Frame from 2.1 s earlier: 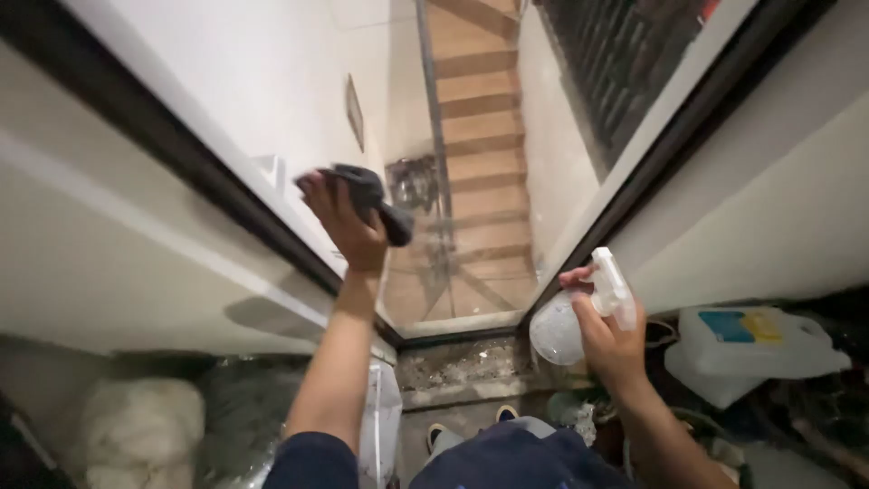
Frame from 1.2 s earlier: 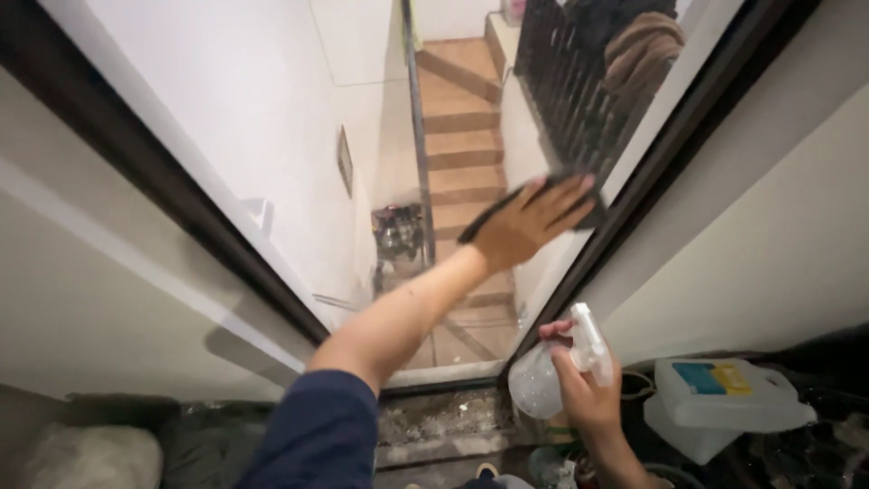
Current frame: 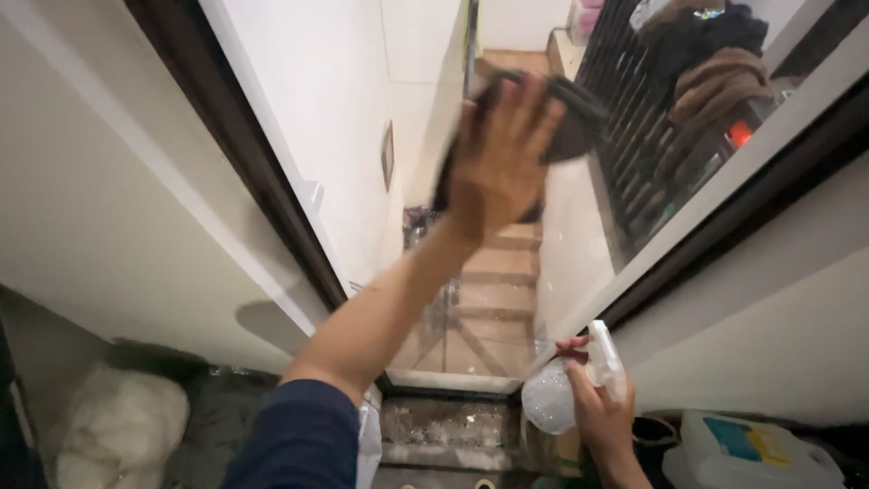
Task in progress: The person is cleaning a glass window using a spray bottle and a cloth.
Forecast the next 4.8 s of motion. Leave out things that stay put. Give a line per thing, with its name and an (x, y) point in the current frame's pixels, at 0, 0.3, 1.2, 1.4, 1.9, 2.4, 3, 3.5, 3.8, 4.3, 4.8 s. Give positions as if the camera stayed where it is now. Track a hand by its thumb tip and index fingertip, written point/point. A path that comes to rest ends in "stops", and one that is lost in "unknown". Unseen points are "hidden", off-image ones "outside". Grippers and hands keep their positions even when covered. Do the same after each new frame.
dark gray cloth: (527, 136) (562, 243) (497, 159) (580, 173) (175, 157) (183, 180) (3, 15) (67, 92) outside (152, 175) outside
clear spray bottle with white trigger: (568, 380) (587, 379) (588, 407) (578, 397) (459, 360) (291, 345) (97, 199) (63, 186) (24, 161) outside (128, 207)
left hand: (539, 145)/(551, 96) (564, 265)/(589, 238) (515, 177)/(503, 130) (570, 181)/(606, 153) (198, 174)/(151, 143) (194, 191)/(161, 150) (36, 31)/outside (86, 101)/(16, 43) outside (171, 188)/(127, 149) outside
right hand: (571, 361)/(573, 342) (592, 367)/(595, 346) (592, 385)/(597, 362) (586, 375)/(590, 353) (458, 338)/(455, 318) (279, 332)/(269, 311) (62, 175)/(39, 136) (18, 146)/outside outside outside (106, 180)/(78, 140)

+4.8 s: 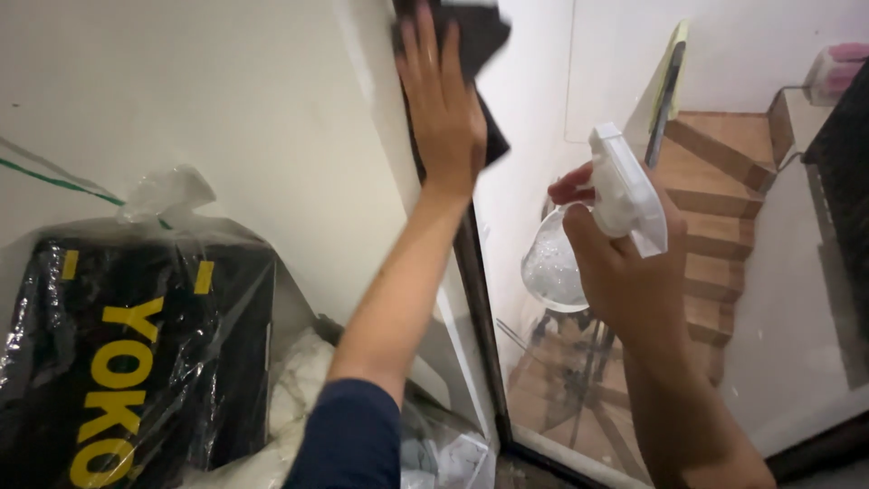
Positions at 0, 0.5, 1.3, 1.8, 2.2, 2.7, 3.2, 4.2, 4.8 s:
dark gray cloth: (455, 68) (464, 73) (479, 105) (447, 34) (534, 248) (509, 89) (520, 206) (551, 100) (560, 215)
clear spray bottle with white trigger: (584, 231) (584, 269) (583, 306) (591, 317) (593, 320) (622, 303) (677, 270) (747, 271) (783, 263)
left hand: (461, 75)/(446, 22) (470, 36)/outside (480, 107)/(474, 52) (487, 84)/(473, 30) (535, 251)/(530, 225) (509, 64)/(496, 23) (520, 209)/(508, 180) (537, 45)/(527, 23) (560, 221)/(553, 194)
right hand: (577, 211)/(570, 182) (580, 247)/(572, 221) (568, 281)/(561, 256) (578, 295)/(570, 273) (580, 298)/(576, 275) (613, 279)/(612, 259) (657, 237)/(655, 222) (722, 233)/(717, 217) (752, 212)/(742, 215)

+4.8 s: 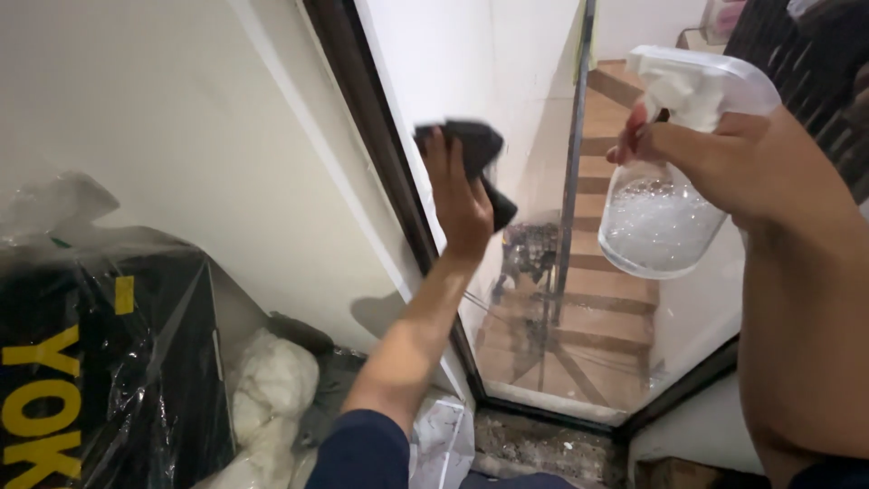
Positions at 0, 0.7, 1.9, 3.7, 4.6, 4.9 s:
dark gray cloth: (468, 163) (500, 41) (573, 122) outside (545, 216) (588, 128)
clear spray bottle with white trigger: (672, 174) (779, 232) outside outside outside outside
left hand: (471, 170)/(456, 141) outside (574, 127)/(573, 85) outside (553, 218)/(537, 189) (591, 135)/(581, 94)
right hand: (640, 127)/(631, 133) (754, 191)/(743, 186) outside outside outside outside

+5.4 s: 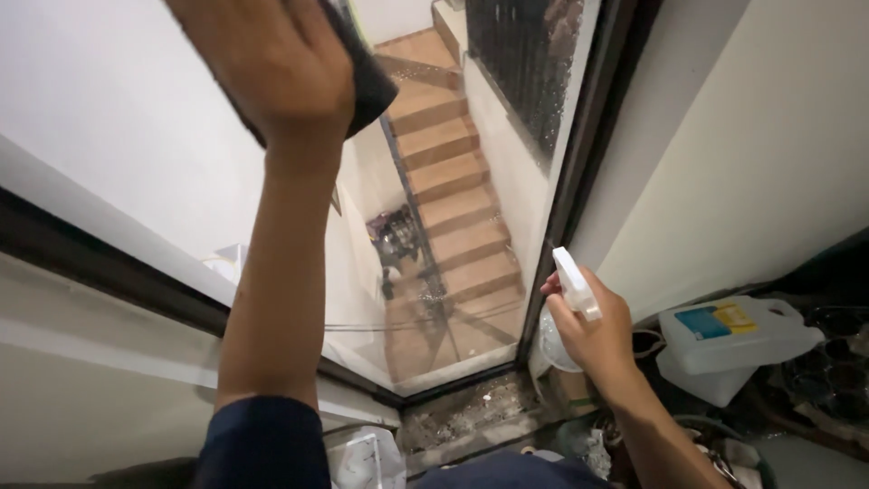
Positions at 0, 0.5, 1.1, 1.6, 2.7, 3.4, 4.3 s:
dark gray cloth: (333, 68) (420, 74) (413, 244) (320, 273) (346, 131) (530, 123) (216, 161)
clear spray bottle with white trigger: (568, 312) (583, 288) (578, 303) (560, 312) (565, 323) (612, 302) (538, 297)
left hand: outside (441, 22)/outside (413, 247)/(408, 228) (325, 274)/(299, 257) (359, 135)/(339, 92) (532, 136)/(545, 88) (230, 156)/(156, 139)
right hand: (554, 296)/(554, 278) (576, 263)/(574, 258) (566, 283)/(565, 272) (549, 288)/(547, 282) (551, 295)/(546, 286) (613, 275)/(609, 256) (530, 267)/(530, 255)

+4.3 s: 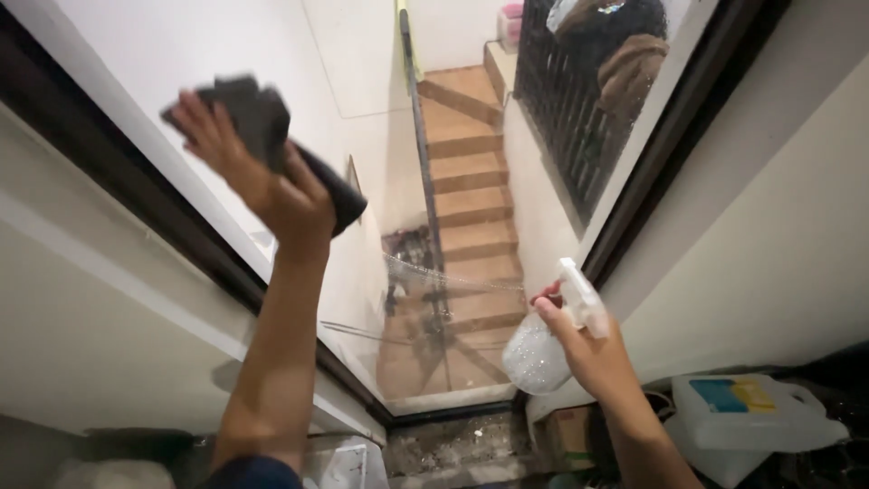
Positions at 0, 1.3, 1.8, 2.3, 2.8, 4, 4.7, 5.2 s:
dark gray cloth: (265, 143) (298, 222) (301, 199) (278, 169) (611, 101) (470, 59) (272, 95) hidden
clear spray bottle with white trigger: (550, 336) (551, 344) (519, 360) (531, 364) (591, 383) (513, 376) (498, 389) (504, 393)
left hand: (278, 140)/(214, 112) (304, 220)/(254, 201) (312, 205)/(262, 176) (286, 161)/(232, 139) (638, 87)/(646, 38) (522, 74)/(564, 21) (299, 82)/(233, 36) unknown
right hand: (547, 303)/(549, 291) (547, 302)/(540, 293) (513, 321)/(506, 315) (530, 326)/(523, 321) (595, 342)/(588, 333) (511, 338)/(503, 327) (493, 351)/(486, 342) (500, 357)/(492, 347)

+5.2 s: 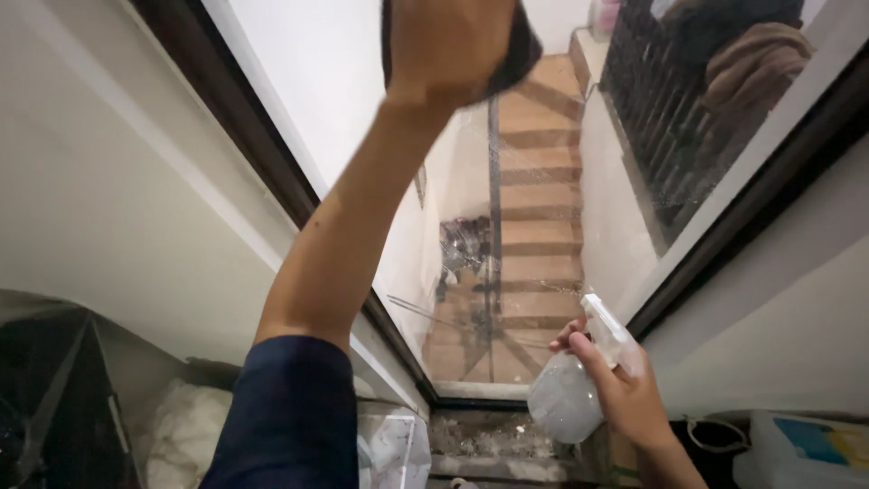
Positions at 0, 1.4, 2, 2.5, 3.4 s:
dark gray cloth: hidden (330, 104) (699, 160) (370, 215) (593, 251)
clear spray bottle with white trigger: (578, 376) (531, 370) (625, 418) (548, 381) (631, 406)
right hand: (578, 340)/(570, 330) (527, 332)/(520, 327) (630, 380)/(623, 372) (538, 356)/(535, 342) (632, 374)/(626, 358)

